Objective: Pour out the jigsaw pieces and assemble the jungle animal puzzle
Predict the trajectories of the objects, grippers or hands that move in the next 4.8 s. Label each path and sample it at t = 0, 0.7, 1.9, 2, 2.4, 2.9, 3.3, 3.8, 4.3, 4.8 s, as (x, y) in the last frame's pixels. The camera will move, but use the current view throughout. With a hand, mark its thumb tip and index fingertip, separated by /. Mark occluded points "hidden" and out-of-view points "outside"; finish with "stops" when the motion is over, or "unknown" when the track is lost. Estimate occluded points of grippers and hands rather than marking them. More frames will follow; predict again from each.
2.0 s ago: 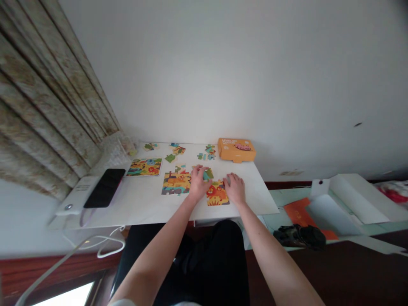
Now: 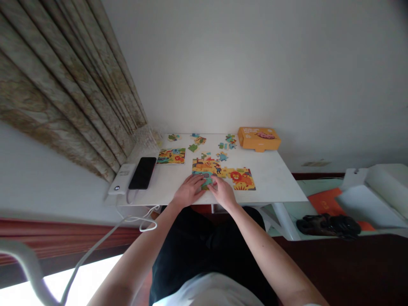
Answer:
green jigsaw corner piece with red plants: (232, 140) (232, 140) (232, 140) (231, 140) (228, 137) (222, 177) (217, 182) (197, 186) (198, 186) hidden
left hand: (204, 191)/(208, 182) (207, 190)/(213, 182) (207, 185)/(205, 175) (207, 185)/(205, 175) (207, 186)/(206, 175) (207, 182)/(207, 175) (212, 181)/(211, 176) (195, 180)/(199, 176) (195, 181)/(198, 175) (199, 190)/(204, 184)
right hand: (211, 184)/(210, 177) (229, 173)/(228, 169) unknown

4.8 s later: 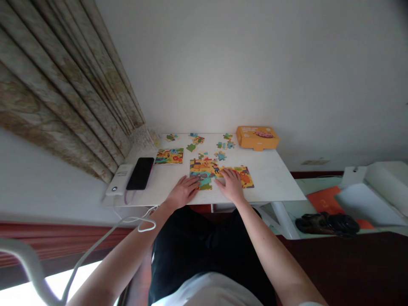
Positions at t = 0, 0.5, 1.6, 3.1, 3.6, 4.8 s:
green and yellow jigsaw piece: (228, 136) (228, 136) (225, 135) (215, 182) stops
left hand: (197, 190)/(202, 184) (200, 196)/(206, 185) (197, 185)/(196, 174) (210, 188)/(211, 182) (211, 188)/(211, 182) (210, 188)/(212, 186)
right hand: (216, 179)/(218, 172) (216, 179)/(218, 172) (223, 138)/(224, 135) (214, 184)/(211, 176) (214, 184)/(215, 176) (217, 188)/(215, 183)

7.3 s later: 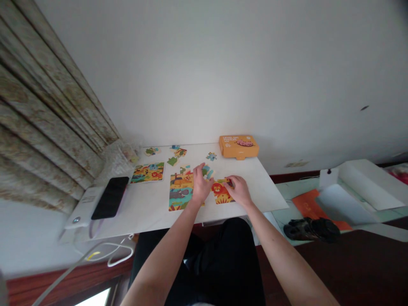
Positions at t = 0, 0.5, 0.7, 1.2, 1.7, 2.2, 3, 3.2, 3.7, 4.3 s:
pale jigsaw piece with green foliage: (207, 172) (194, 189) (196, 191) (201, 193) (224, 170) (228, 165) (226, 165) stops
blue and yellow jigsaw piece: (203, 169) (203, 169) (203, 169) (203, 169) (203, 169) (203, 169) (205, 168) (207, 170) (210, 174) (205, 186)
left hand: (209, 177)/(205, 162) (197, 194)/(187, 176) (198, 197)/(189, 179) (199, 201)/(196, 186) (190, 198)/(189, 187) (187, 198)/(189, 188) (187, 198)/(189, 189) (187, 197)/(189, 189) (191, 189)/(192, 183) (201, 189)/(203, 188)
right hand: (224, 182)/(225, 180) (220, 184)/(221, 184) (201, 194)/(202, 193) (197, 198)/(198, 198) (223, 172)/(226, 170) (229, 167)/(231, 165) (207, 173)/(204, 163) (207, 168)/(209, 165) (210, 177)/(213, 173) (205, 188)/(208, 179)

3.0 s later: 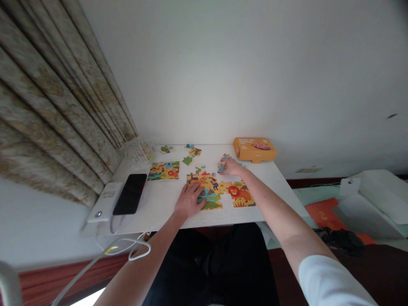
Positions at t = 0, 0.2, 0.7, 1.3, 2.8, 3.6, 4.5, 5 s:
blue and yellow jigsaw piece: (221, 169) (224, 171) (232, 177) (227, 188) (223, 176) stops
light blue elephant jigsaw piece: (226, 156) (226, 156) (226, 156) (226, 156) (226, 156) (226, 160) (235, 173) (231, 174)
left hand: (203, 199)/(205, 189) (203, 198)/(205, 189) (209, 190)/(210, 184) (219, 191)/(221, 189) (219, 189)/(221, 181) (218, 189)/(219, 184) stops
right hand: (221, 174)/(219, 163) (223, 169)/(224, 166) (230, 179)/(232, 175) (225, 190)/(227, 181) (224, 170)/(224, 167) (225, 161)/(227, 160) (235, 178)/(238, 171) (232, 177)/(233, 176)

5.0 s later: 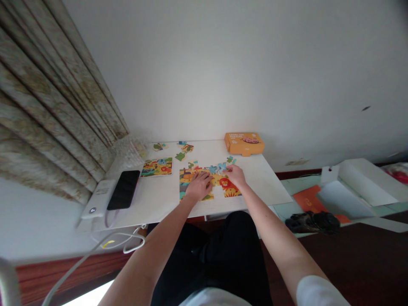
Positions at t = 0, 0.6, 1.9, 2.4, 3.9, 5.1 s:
pale jigsaw piece with green foliage: (231, 160) (231, 160) (232, 159) (232, 160) (219, 160) (219, 161)
right hand: (224, 171)/(224, 169) (222, 173)/(225, 171) (232, 163)/(235, 158) (231, 164)/(232, 160) (219, 163)/(218, 158) (219, 175)/(219, 170)

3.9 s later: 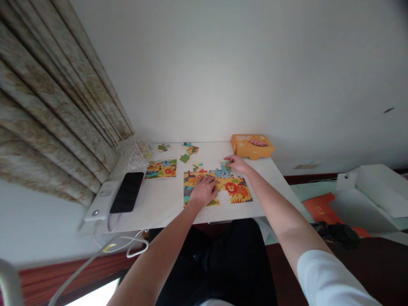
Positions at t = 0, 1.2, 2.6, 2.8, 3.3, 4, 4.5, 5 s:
blue and cream jigsaw piece: hidden hidden (186, 145) (184, 145) (193, 147) (222, 180) (221, 187) (223, 168)
left hand: (215, 187)/(218, 183) (214, 186)/(218, 183) (184, 151)/(184, 149) (182, 151)/(182, 146) (192, 151)/(188, 143) (218, 181)/(214, 183) (220, 187)/(213, 187) (217, 196)/(215, 186)
right hand: (225, 165)/(223, 161) (225, 179)/(225, 173) (225, 180)/(225, 174) (225, 180)/(225, 174) (226, 179)/(225, 174) (231, 176)/(229, 169) (222, 190)/(215, 180) (221, 170)/(217, 165)

